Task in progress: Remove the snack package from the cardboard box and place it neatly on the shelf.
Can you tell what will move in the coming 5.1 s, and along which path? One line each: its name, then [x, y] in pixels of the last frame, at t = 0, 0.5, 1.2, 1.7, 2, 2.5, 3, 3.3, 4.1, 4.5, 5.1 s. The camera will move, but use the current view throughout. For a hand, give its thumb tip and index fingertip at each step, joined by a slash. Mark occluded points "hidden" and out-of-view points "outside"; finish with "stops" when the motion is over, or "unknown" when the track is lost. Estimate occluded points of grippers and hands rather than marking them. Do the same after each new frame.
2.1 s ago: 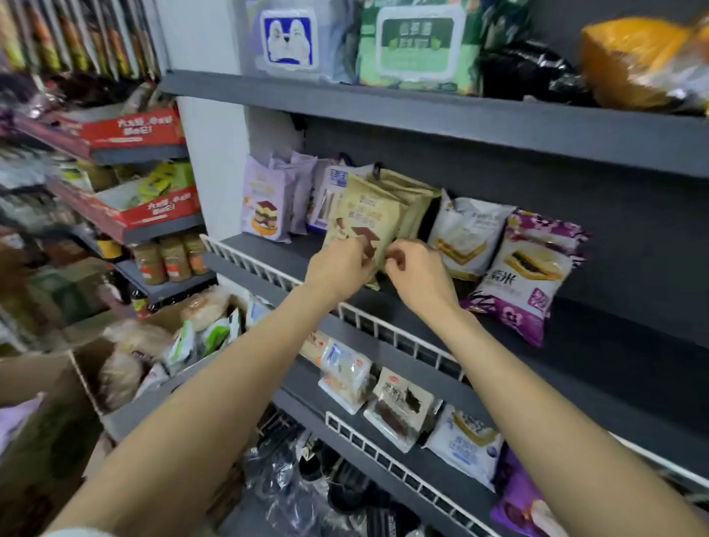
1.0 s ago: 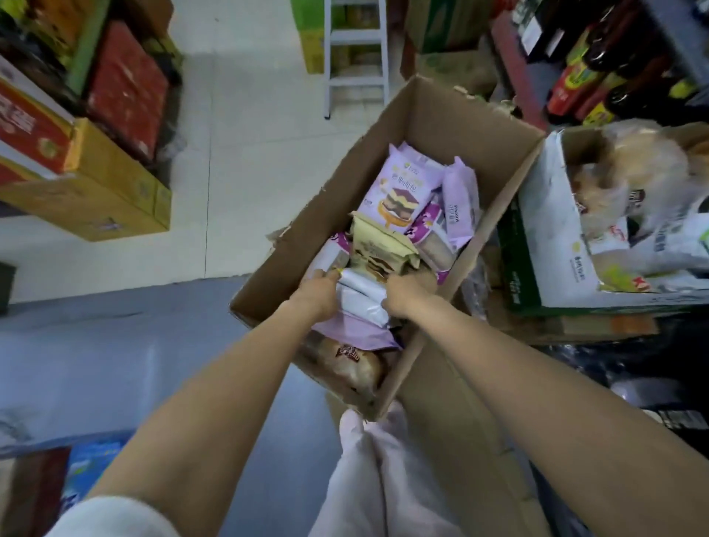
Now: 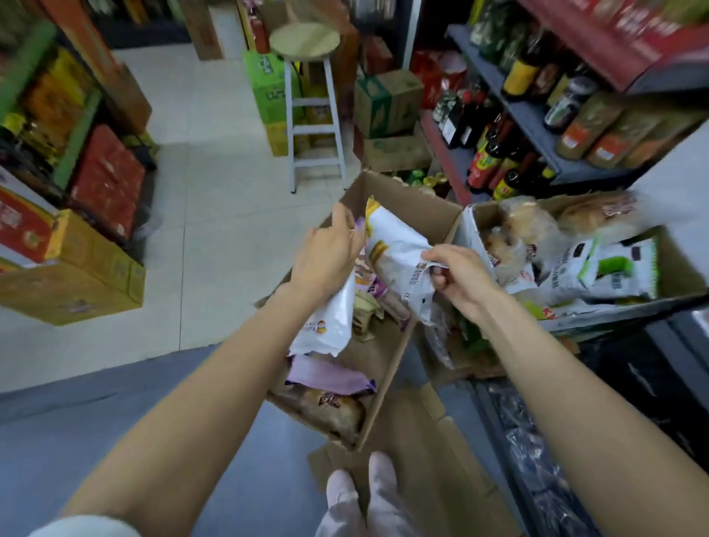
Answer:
white sandwich bread packet: [399, 257] outside hidden outside outside hidden hidden hidden hidden hidden hidden
white sandwich bread packet: [330, 316] [667, 259] hidden hidden hidden hidden hidden hidden hidden hidden hidden
yellow mousse bread packet: [366, 310] [366, 310] [366, 310] [366, 310] [366, 310] [366, 310] [366, 310] [366, 310] [366, 310] [351, 308] [374, 272]
left hand: [359, 226]/[347, 221] outside unknown
right hand: [420, 258]/[431, 260] outside unknown

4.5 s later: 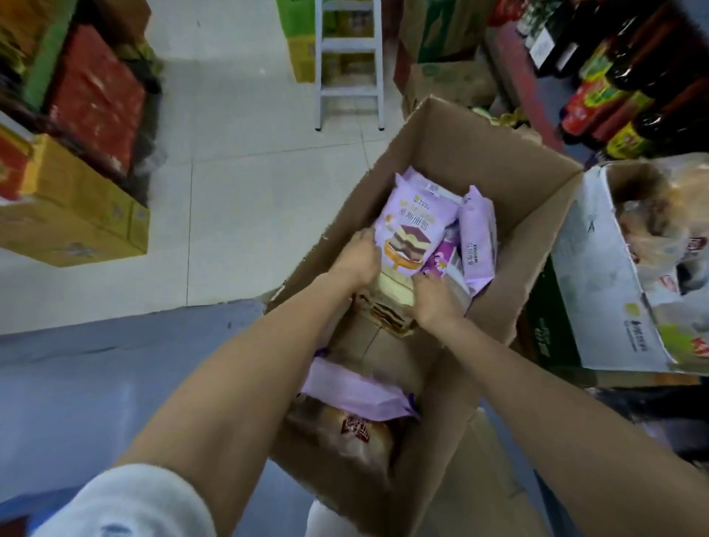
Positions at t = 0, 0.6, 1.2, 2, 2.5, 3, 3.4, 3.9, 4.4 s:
yellow mousse bread packet: [392, 299] [436, 259] outside hidden hidden hidden hidden hidden hidden
purple mousse bread packet: [412, 225] [389, 227] [590, 80] hidden hidden hidden hidden hidden hidden
left hand: [375, 248]/[370, 238] [392, 248]/[377, 249] [625, 135]/[533, 134] unknown
right hand: [398, 308]/[413, 279] [464, 223]/[466, 226] outside unknown

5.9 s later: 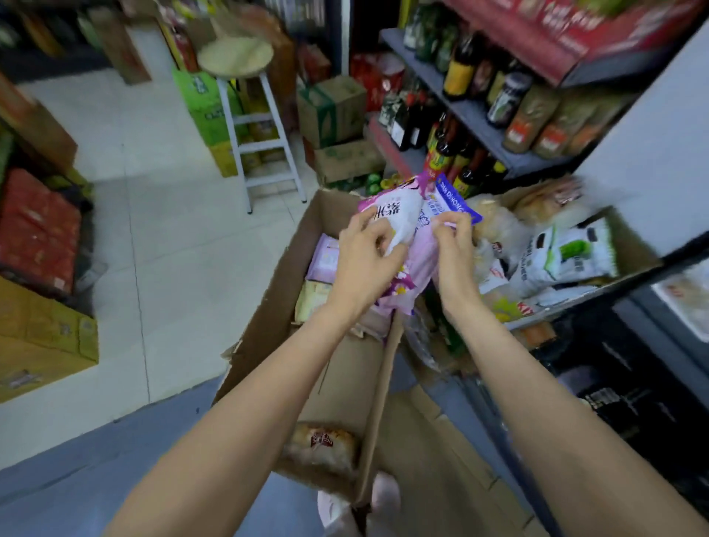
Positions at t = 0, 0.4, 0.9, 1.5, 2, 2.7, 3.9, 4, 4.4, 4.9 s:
white and magenta rice bread packet: [393, 221] outside hidden hidden outside hidden hidden hidden hidden hidden
lavender taro bread packet with blue top: [430, 238] outside hidden outside outside outside stops
left hand: [404, 245]/[384, 252] outside/[645, 83] outside outside outside unknown
right hand: [432, 226]/[432, 222] outside unknown

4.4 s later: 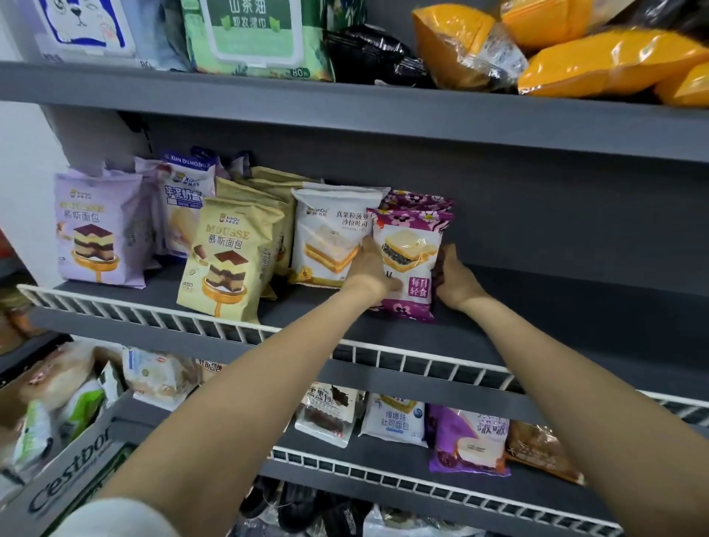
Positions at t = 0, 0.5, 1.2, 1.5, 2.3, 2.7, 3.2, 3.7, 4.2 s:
yellow-green pastry packet: outside outside outside outside outside outside outside outside [162, 234]
white and magenta rice bread packet: hidden hidden outside outside outside outside outside [62, 353] [243, 250]
left hand: [401, 283]/[367, 237] [356, 266]/[349, 243] outside outside outside outside outside outside [148, 295]/[81, 235]
right hand: [433, 286]/[434, 257] [404, 266]/[389, 238] outside outside outside outside outside outside [232, 209]/[216, 221]

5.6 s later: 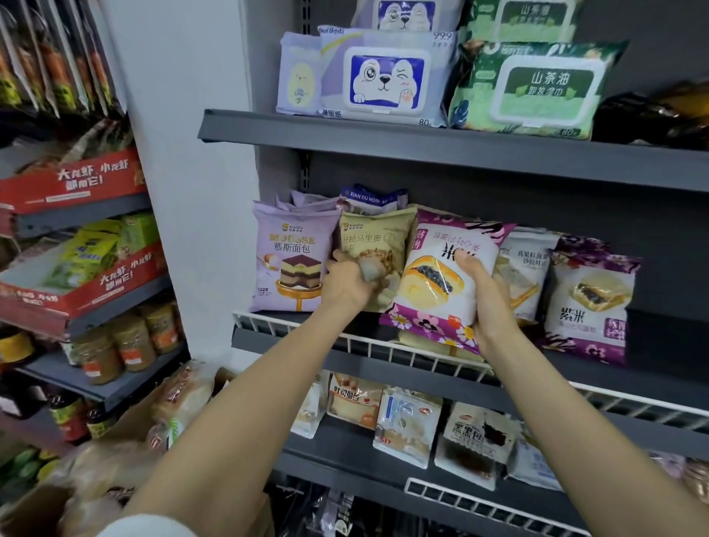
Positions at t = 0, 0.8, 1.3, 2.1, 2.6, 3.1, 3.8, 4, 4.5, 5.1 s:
white and magenta rice bread packet: [443, 279] [442, 275] [597, 281] [573, 303] [599, 306] hidden hidden hidden hidden hidden
left hand: [382, 282]/[343, 260] [378, 253]/[380, 233] [622, 282]/[553, 199] [618, 341]/[565, 295] [569, 322]/[558, 302] outside outside outside outside outside
right hand: [451, 257]/[450, 255] [467, 253]/[458, 249] [635, 265]/[649, 247] [619, 326]/[627, 258] [616, 333]/[609, 288] outside outside outside outside outside

